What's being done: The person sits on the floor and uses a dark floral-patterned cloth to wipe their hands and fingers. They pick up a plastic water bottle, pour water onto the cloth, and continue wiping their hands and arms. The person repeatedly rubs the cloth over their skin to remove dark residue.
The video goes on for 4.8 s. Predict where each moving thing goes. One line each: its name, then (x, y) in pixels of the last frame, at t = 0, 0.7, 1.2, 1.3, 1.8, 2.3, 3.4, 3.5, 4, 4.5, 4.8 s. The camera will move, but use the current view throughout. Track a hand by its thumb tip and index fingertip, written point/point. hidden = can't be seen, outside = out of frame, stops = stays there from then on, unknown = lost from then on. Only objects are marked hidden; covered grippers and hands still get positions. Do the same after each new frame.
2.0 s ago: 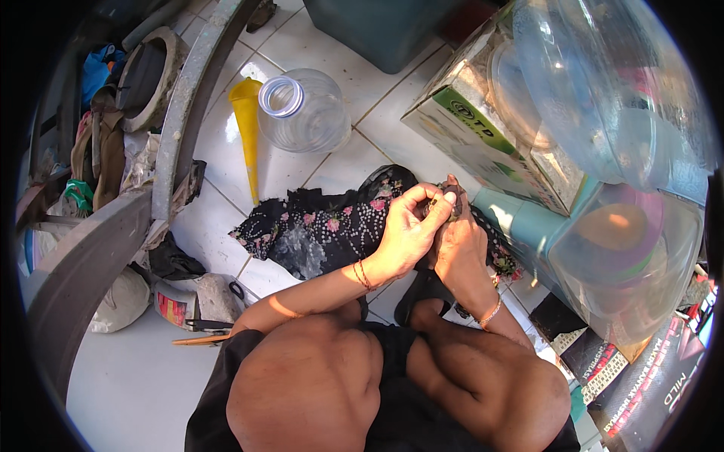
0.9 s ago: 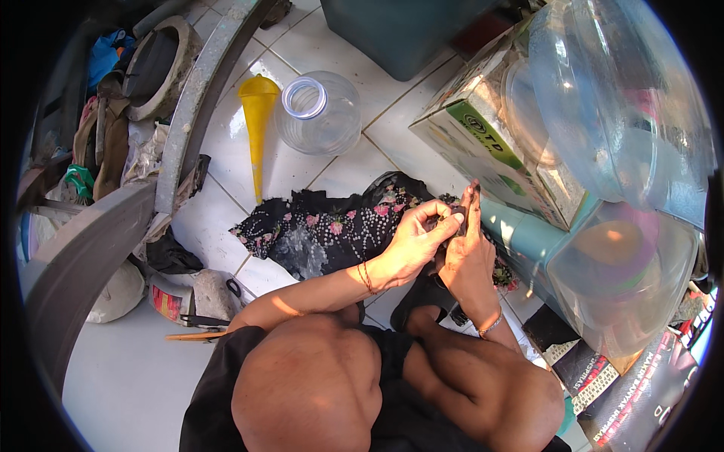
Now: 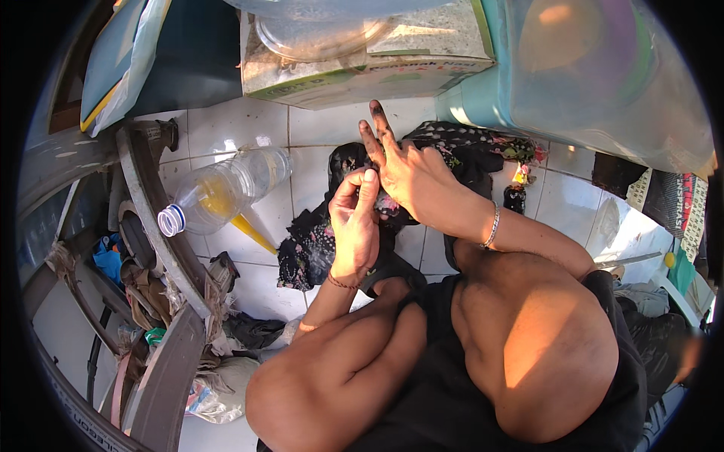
dark floral cloth piece: (376, 190) (384, 182) (363, 178) (357, 155) (350, 155) (341, 160) (376, 184) (383, 191) (380, 184) (361, 188) (355, 181)
left hand: (373, 178)/(380, 181) (382, 164)/(387, 168) (374, 177)/(364, 173) (380, 169)/(367, 162) (385, 171)/(371, 164) (387, 177)/(373, 168) (394, 222)/(383, 207) (396, 233)/(385, 219) (402, 231)/(393, 219) (380, 220)/(371, 212) (382, 211)/(372, 201)
right hand: (405, 179)/(373, 131) (397, 187)/(368, 138) (419, 168)/(395, 132) (414, 174)/(394, 140) (404, 179)/(391, 153) (409, 178)/(394, 148) (397, 225)/(394, 217) (401, 229)/(409, 226) (414, 235)/(408, 236) (406, 236)/(436, 229) (400, 221)/(393, 208)

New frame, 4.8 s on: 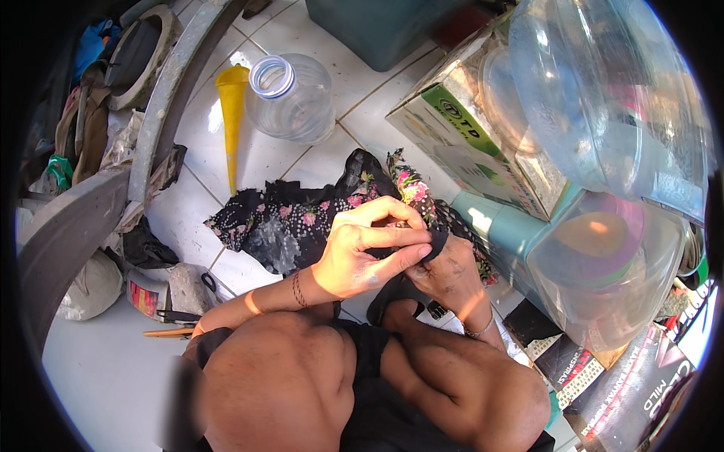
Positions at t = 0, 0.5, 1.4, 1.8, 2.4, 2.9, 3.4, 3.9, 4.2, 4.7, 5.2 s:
dark floral cloth piece: (421, 212) (411, 213) (405, 215) (377, 183) (409, 223) (398, 208) (406, 226) (414, 205) (416, 225) (406, 219) (403, 204)
left hand: (419, 249)/(425, 238) (420, 258)/(421, 248) (392, 201)/(406, 187) (362, 183)/(383, 159) (406, 231)/(378, 224) (395, 210)/(384, 195) (397, 242)/(394, 208) (416, 208)/(401, 208) (414, 194)/(410, 191) (401, 221)/(415, 189) (394, 181)/(402, 194)
right hand: (403, 262)/(410, 249) (409, 243)/(430, 186) (426, 226)/(417, 175) (429, 225)/(398, 187) (437, 217)/(436, 213) (414, 233)/(423, 222) (413, 241)/(419, 224) (429, 235)/(441, 231) (430, 237)/(443, 231) (419, 236)/(430, 214) (421, 233)/(418, 198)

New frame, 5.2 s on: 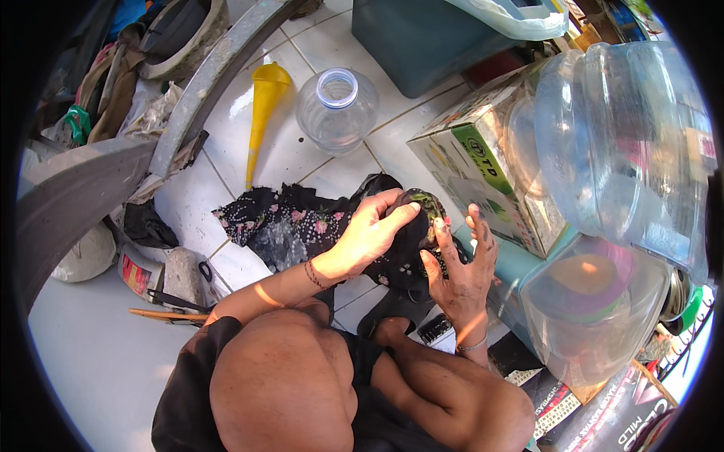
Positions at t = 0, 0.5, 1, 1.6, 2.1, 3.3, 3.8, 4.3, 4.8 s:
dark floral cloth piece: (416, 226) (423, 215) (425, 215) (422, 214) (425, 212) (430, 222) (410, 218) (422, 224) (406, 220)
left hand: (411, 204)/(416, 216) (429, 220)/(433, 202) (424, 200)/(433, 216) (413, 193)/(436, 197) (429, 198)/(415, 227) (424, 225)/(424, 236) (386, 210)/(408, 212) (420, 213)/(407, 236) (387, 230)/(395, 231)
right hand: (427, 255)/(432, 223) (422, 251)/(421, 230) (423, 243)/(423, 231) (426, 238)/(423, 194) (422, 237)/(437, 208) (421, 246)/(420, 223) (435, 241)/(416, 204) (426, 242)/(430, 216) (423, 252)/(401, 214)

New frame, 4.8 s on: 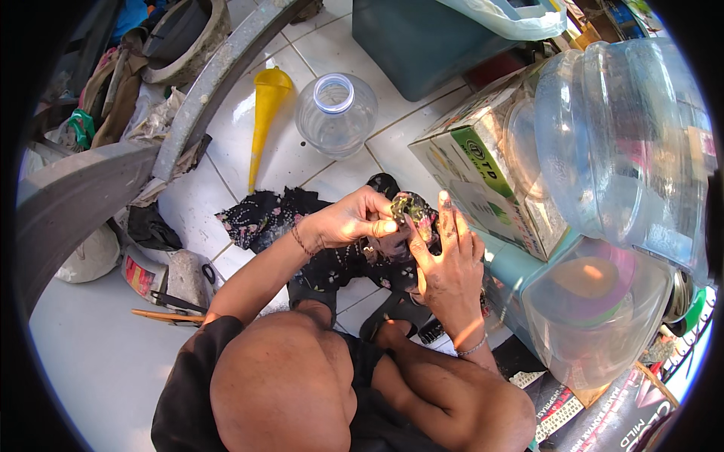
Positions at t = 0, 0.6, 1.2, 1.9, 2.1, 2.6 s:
dark floral cloth piece: (407, 224) (412, 221) (417, 220) (414, 202) (419, 207) (410, 224)
left hand: (388, 233)/(396, 234) (406, 197)/(406, 221) (412, 208)/(427, 214) (419, 201)/(425, 229) (425, 216)/(437, 226) (410, 217)/(427, 219)
right hand: (425, 255)/(402, 218) (424, 243)/(417, 232) (423, 241)/(421, 205) (425, 241)/(428, 222) (428, 242)/(434, 218) (426, 241)/(418, 203)

